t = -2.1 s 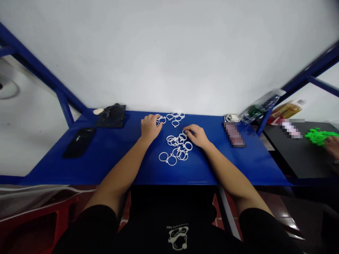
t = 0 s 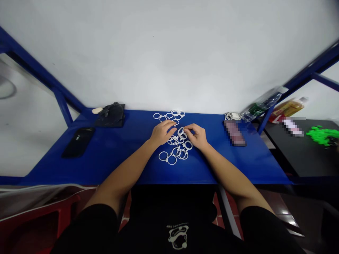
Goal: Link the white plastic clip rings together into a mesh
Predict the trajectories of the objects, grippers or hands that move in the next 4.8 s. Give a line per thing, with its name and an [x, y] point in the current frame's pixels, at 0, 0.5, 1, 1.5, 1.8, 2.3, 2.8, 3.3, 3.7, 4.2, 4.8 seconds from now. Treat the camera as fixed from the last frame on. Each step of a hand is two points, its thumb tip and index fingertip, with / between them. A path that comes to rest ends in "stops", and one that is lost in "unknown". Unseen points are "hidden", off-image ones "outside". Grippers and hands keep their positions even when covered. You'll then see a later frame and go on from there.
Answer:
white plastic clip ring: [163, 119] [166, 123] [175, 129] [179, 131] [178, 131] [178, 131] hidden hidden hidden hidden hidden
white plastic clip ring: [157, 116] [157, 116] [157, 116] [157, 116] [157, 116] [157, 116] [167, 123] [177, 129] [179, 131] [179, 127] hidden
left hand: [175, 128]/[177, 124] [169, 128]/[168, 123] [177, 130]/[178, 129] [181, 135]/[180, 136] [181, 135]/[179, 136] [177, 130]/[175, 134] [166, 125]/[167, 119] [176, 128]/[176, 128] [179, 132]/[179, 133] [177, 131]/[174, 132] [171, 126]/[171, 127]
right hand: [185, 129]/[183, 130] [186, 128]/[185, 129] [184, 131]/[182, 124] [182, 133]/[179, 129] [182, 135]/[176, 132] [184, 132]/[177, 132] [186, 129]/[182, 126] [182, 132]/[180, 127] [181, 133]/[179, 134] [187, 126]/[185, 125] [177, 125]/[173, 122]

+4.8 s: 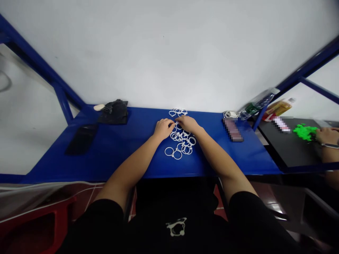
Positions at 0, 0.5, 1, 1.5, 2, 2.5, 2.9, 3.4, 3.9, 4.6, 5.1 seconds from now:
white plastic clip ring: hidden [181, 115] [181, 115] [181, 115] [181, 118] [181, 121] [179, 127] [178, 129] hidden hidden hidden
white plastic clip ring: hidden [186, 113] [186, 113] [186, 113] [186, 113] [186, 113] [186, 113] [186, 113] [188, 118] [179, 123] [181, 123]
left hand: [174, 123]/[174, 125] [180, 125]/[180, 126] [180, 125]/[179, 127] [177, 124]/[176, 127] [177, 127]/[176, 128] [179, 125]/[179, 118] [180, 128]/[182, 124] [179, 129]/[180, 125] [181, 130]/[180, 127] [179, 125]/[179, 126] [178, 125]/[179, 127]
right hand: [180, 122]/[175, 120] [182, 125]/[177, 122] [182, 125]/[179, 126] [182, 124]/[178, 120] [187, 118]/[184, 116] [186, 123]/[185, 123] [183, 126]/[181, 126] [184, 123]/[181, 121] [189, 121]/[188, 121] [181, 125]/[180, 124] [181, 125]/[180, 125]

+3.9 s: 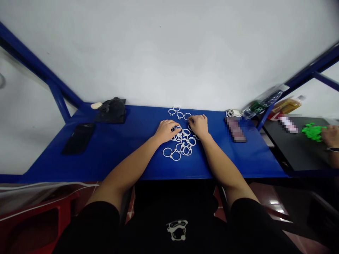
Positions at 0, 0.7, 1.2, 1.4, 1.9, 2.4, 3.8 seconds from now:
white plastic clip ring: [188, 116] [178, 122] [180, 123] [180, 123] [180, 128] hidden hidden
white plastic clip ring: [180, 115] [180, 115] [180, 115] [180, 115] [180, 115] [181, 123] hidden
left hand: [180, 129]/[180, 126] [178, 125]/[178, 125] [177, 125]/[178, 126] [177, 124]/[178, 126] [175, 124]/[177, 125] [176, 125]/[177, 125] [178, 127]/[179, 127]
right hand: [190, 120]/[188, 120] [180, 125]/[180, 123] [180, 125]/[179, 124] [180, 125]/[180, 126] [185, 122]/[179, 122] [184, 123]/[180, 120] [181, 115]/[175, 110]

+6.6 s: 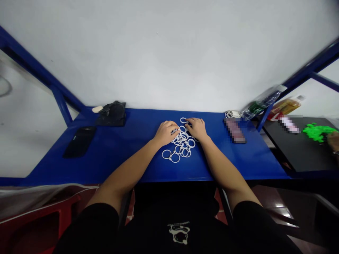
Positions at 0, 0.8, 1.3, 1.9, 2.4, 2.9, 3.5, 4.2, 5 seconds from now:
white plastic clip ring: [183, 120] [177, 121] [177, 125] hidden hidden hidden hidden hidden hidden
white plastic clip ring: [166, 154] [166, 154] [166, 154] [166, 154] [166, 154] [166, 154] [171, 145] [169, 145] hidden
white plastic clip ring: [175, 158] [175, 158] [175, 158] [175, 158] [175, 158] [175, 158] [176, 145] [176, 144] hidden
white plastic clip ring: hidden hidden hidden hidden hidden hidden [190, 151] [194, 149] [197, 153]
left hand: [179, 130]/[179, 129] [178, 128]/[179, 126] [177, 127]/[178, 126] [178, 129]/[177, 129] [183, 152]/[183, 129] [179, 142]/[177, 125] [177, 142]/[175, 125] [178, 137]/[176, 123] [181, 139]/[179, 127]
right hand: [186, 124]/[184, 120] [181, 123]/[180, 122] [179, 126]/[176, 127] [179, 127]/[177, 124] [181, 147]/[180, 127] [185, 138]/[186, 117] [180, 143]/[179, 125] [176, 141]/[177, 125] [184, 128]/[179, 123]

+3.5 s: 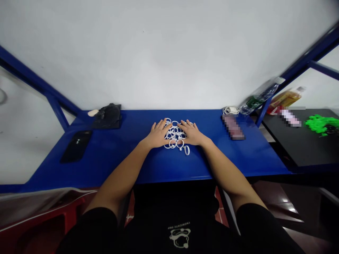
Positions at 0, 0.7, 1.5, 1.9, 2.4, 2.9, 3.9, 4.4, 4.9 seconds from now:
left hand: [175, 141]/[172, 124] [175, 136]/[173, 122] [178, 138]/[176, 126] [179, 139]/[177, 127] [175, 128]/[175, 128] [173, 127]/[175, 123] stops
right hand: [177, 143]/[176, 124] [173, 140]/[174, 124] [180, 127]/[176, 122] [183, 126]/[178, 125] [180, 125]/[177, 124] [182, 122]/[179, 120] [178, 128]/[174, 125] [176, 131]/[172, 124] [176, 131]/[172, 125]

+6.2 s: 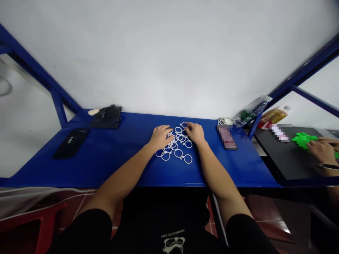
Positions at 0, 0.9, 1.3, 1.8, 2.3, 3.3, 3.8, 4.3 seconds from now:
white plastic clip ring: hidden [179, 136] [176, 135] [176, 136] [176, 135] [185, 126] [181, 123] [181, 123]
left hand: [173, 136]/[173, 131] [176, 136]/[175, 131] [174, 136]/[174, 138] [173, 135]/[174, 137] [176, 137]/[176, 137] [180, 142]/[181, 134] [178, 141]/[178, 134] [176, 136]/[179, 130]
right hand: [186, 126]/[185, 123] [179, 130]/[182, 131] [175, 134]/[178, 133] [179, 137]/[177, 137] [181, 134]/[176, 136] [189, 129]/[184, 124] [185, 129]/[182, 125] [178, 132]/[175, 131]

